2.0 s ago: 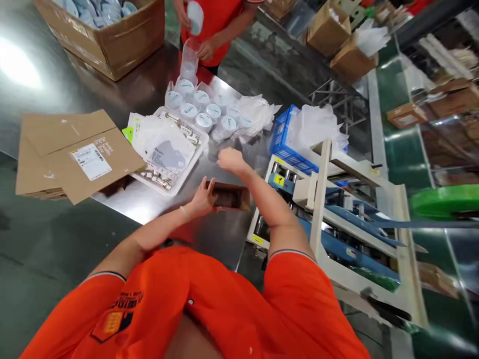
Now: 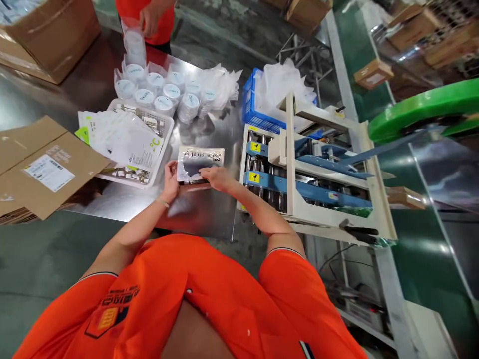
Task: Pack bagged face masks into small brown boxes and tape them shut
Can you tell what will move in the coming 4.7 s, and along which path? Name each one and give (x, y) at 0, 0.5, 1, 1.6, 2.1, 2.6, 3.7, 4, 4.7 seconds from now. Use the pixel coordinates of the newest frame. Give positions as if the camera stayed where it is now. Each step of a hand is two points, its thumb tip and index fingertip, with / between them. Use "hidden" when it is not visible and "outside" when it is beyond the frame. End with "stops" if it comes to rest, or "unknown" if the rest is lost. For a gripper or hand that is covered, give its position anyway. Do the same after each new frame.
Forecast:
small brown cardboard box: (196, 183) (216, 180) (217, 182) (220, 178) (230, 171) (280, 152) (442, 218) stops
small brown cardboard box: (45, 167) (45, 167) (45, 167) (45, 167) (45, 167) hidden (69, 170) (192, 189) (219, 187)
bagged grey face mask: (201, 164) (199, 171) (203, 177) (207, 168) hidden hidden hidden hidden hidden
left hand: (182, 167)/(176, 162) (188, 172)/(186, 167) (208, 180)/(202, 178) (203, 173)/(194, 168) (203, 183)/(195, 162) (260, 170)/(264, 145) unknown
right hand: (207, 176)/(202, 179) (194, 172)/(196, 170) (203, 178)/(202, 177) (211, 161)/(215, 159) (210, 186)/(213, 164) (224, 219)/(226, 208) (109, 160)/(110, 163) (222, 183)/(219, 184) (214, 198)/(210, 195)

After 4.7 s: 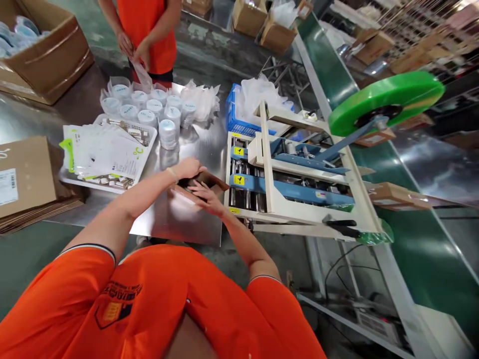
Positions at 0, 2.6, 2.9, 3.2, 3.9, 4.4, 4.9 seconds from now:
small brown cardboard box: (199, 188) (188, 189) (186, 183) (186, 181) (181, 183) (187, 181) (181, 183)
bagged face mask with green label: hidden hidden (109, 149) (109, 149) (109, 149) (109, 149) (135, 155)
bagged white cup with blue lid: (168, 135) (185, 181) (183, 184) hidden hidden hidden hidden
small vial with white cap: hidden hidden hidden hidden (143, 128) (179, 188) (179, 188)
left hand: (203, 166)/(196, 169) (180, 192)/(167, 168) (179, 193)/(178, 185) (181, 194)/(177, 187) (182, 194)/(181, 177) (184, 194)/(178, 175) (182, 188)/(176, 173)
right hand: (193, 199)/(191, 196) (195, 166)/(199, 173) (180, 179)/(182, 181) (167, 165)/(170, 166) (149, 135)/(149, 132) (142, 152)/(136, 152) unknown

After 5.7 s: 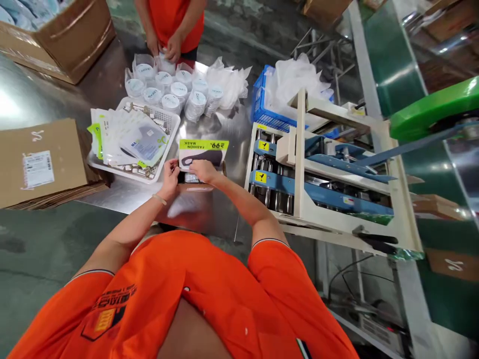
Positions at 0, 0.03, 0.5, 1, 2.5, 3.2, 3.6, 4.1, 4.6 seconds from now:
small brown cardboard box: (199, 182) (199, 181) (197, 177) (204, 175) (284, 148) hidden hidden (474, 230) (474, 230)
small brown cardboard box: (39, 165) (39, 165) (39, 165) (39, 165) hidden (47, 162) (61, 164) (197, 187) (211, 179)
bagged face mask with green label: (202, 158) (200, 155) (202, 164) (203, 175) hidden hidden hidden hidden hidden
left hand: (179, 166)/(176, 161) (179, 166)/(175, 161) (179, 167)/(175, 166) (202, 190)/(198, 180) (270, 157)/(260, 141) (29, 174)/(2, 184) (44, 193)/(38, 200) (172, 186)/(174, 183) (217, 161)/(207, 167)

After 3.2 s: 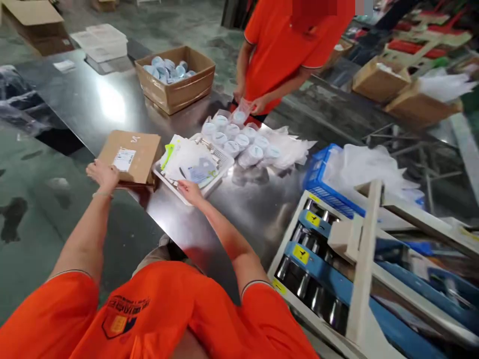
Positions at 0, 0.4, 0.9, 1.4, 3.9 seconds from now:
small brown cardboard box: (129, 157) (126, 159) (228, 231) (247, 232) (238, 220)
bagged white cup with blue lid: hidden hidden (252, 158) (252, 158) (258, 176)
left hand: (117, 161)/(100, 161) (115, 177)/(109, 179) (208, 218)/(209, 215) (259, 215)/(245, 214) (216, 224)/(231, 205)

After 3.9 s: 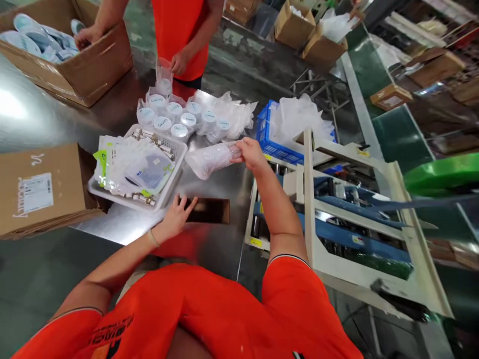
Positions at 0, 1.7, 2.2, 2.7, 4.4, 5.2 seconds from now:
small brown cardboard box: (207, 210) (211, 211) (197, 213) (203, 210) (207, 207) (204, 211)
bagged face mask with green label: (150, 167) (150, 167) (150, 167) (153, 166) (208, 204) hidden
left hand: (189, 220)/(196, 196) (206, 221)/(199, 197) (206, 221)/(202, 197) (206, 224)/(198, 195) (203, 217)/(196, 213) (201, 216)/(197, 195)
right hand: (234, 144)/(238, 151) (181, 198)/(180, 196) (142, 161)/(134, 160) (151, 147)/(152, 150) unknown

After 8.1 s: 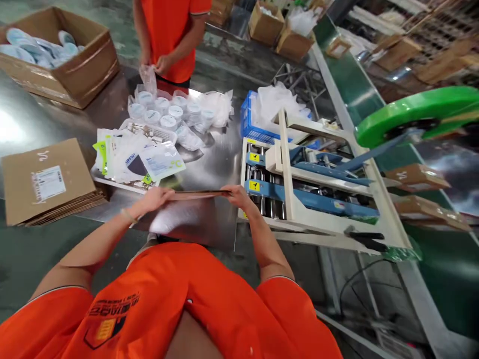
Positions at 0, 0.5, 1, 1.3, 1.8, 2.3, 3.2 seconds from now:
small brown cardboard box: (196, 195) (216, 192) (219, 187) (214, 184) (215, 182) (200, 184) (205, 182)
bagged white cup with blue lid: (189, 139) (189, 139) (189, 139) (189, 139) (189, 139) (189, 132) (213, 161)
left hand: (174, 191)/(172, 195) (219, 171)/(214, 171) (210, 192)/(205, 188) (212, 184)/(204, 172) unknown
right hand: (220, 192)/(216, 189) (213, 199)/(206, 199) (215, 189)/(212, 192) (211, 190)/(226, 170) (221, 191)/(218, 187) (184, 134)/(179, 126) (231, 161)/(236, 166)

